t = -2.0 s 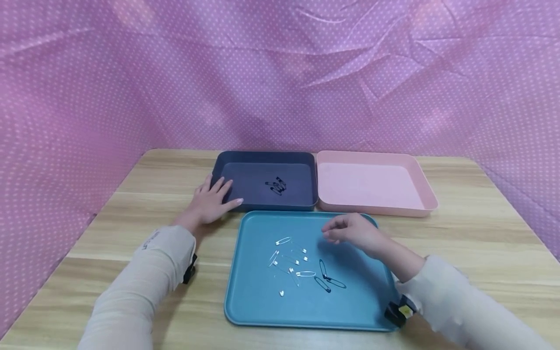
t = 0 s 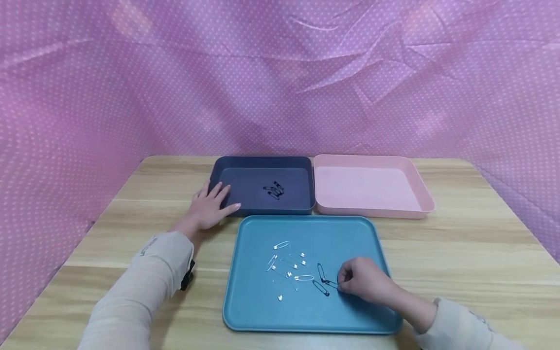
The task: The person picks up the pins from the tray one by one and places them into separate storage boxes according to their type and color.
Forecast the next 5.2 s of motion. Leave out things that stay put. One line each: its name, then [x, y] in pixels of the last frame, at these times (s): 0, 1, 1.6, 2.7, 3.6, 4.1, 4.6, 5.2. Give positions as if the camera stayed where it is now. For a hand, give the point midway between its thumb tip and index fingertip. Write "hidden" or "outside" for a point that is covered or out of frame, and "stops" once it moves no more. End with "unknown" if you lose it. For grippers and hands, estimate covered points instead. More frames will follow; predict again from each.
black safety pin: [333, 285] [326, 258] [306, 214] [287, 187] [270, 189] [264, 192] stops
right hand: [335, 285] [332, 259] [307, 215] [291, 186] [272, 185] [266, 188] [267, 186] [273, 185]

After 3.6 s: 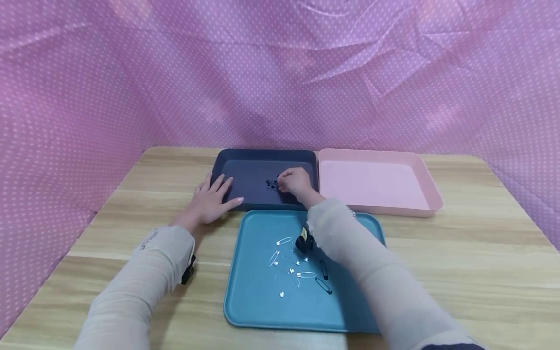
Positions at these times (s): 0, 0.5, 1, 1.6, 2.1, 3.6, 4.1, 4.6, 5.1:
right hand: [275, 180] [269, 183] [270, 181] [276, 180] [282, 185] [310, 234] [315, 251] [319, 264] [323, 269]

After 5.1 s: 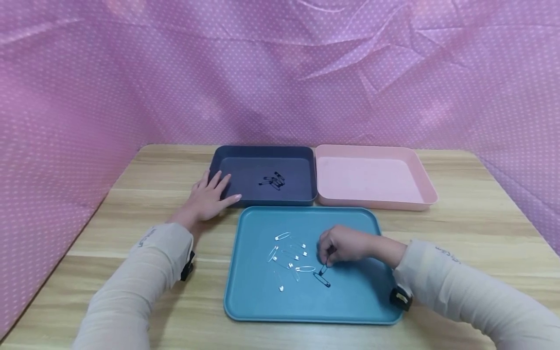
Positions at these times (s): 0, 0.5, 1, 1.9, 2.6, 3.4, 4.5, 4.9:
black safety pin: [324, 266] [324, 263] [313, 238] [287, 188] [277, 185] [271, 187] stops
right hand: [320, 264] [322, 260] [310, 237] [288, 189] [278, 183] [271, 185] [279, 180] [290, 190]

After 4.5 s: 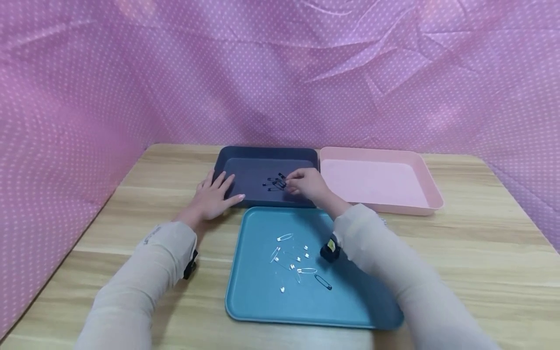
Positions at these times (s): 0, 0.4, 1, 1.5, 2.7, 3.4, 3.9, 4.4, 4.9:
black safety pin: [323, 282] [323, 282] [323, 282] [323, 282] [322, 282] [322, 282] [320, 263] [316, 234] [308, 210]
right hand: [283, 181] [294, 191] [311, 218] [323, 247] [321, 285] [323, 283] [322, 266] [314, 235] [304, 209]

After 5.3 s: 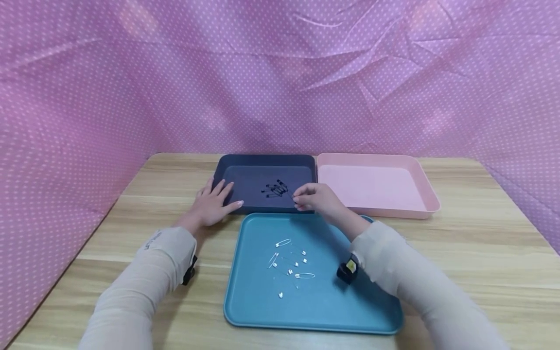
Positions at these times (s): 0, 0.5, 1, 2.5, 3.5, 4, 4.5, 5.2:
black safety pin: [294, 199] [285, 187] [283, 187] [280, 186] [281, 188] [281, 188] hidden hidden
right hand: [290, 198] [282, 186] [282, 182] [278, 181] [298, 181] [319, 183] [341, 189] [378, 189]

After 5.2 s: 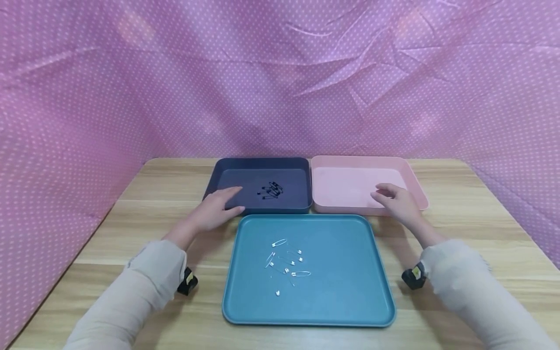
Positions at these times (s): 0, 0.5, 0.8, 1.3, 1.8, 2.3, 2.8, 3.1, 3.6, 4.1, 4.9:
silver safety pin: [279, 242] [279, 242] [279, 242] [279, 242] [279, 242] [279, 242] [279, 242] [281, 242] [281, 239] [292, 223] [319, 203]
left hand: [239, 196] [253, 206] [262, 217] [271, 228] [277, 238] [274, 244] [273, 244] [272, 243] [271, 239] [282, 222] [310, 200]
right hand: [370, 188] [389, 190] [393, 190] [397, 190] [401, 189] [401, 189] [397, 189] unknown

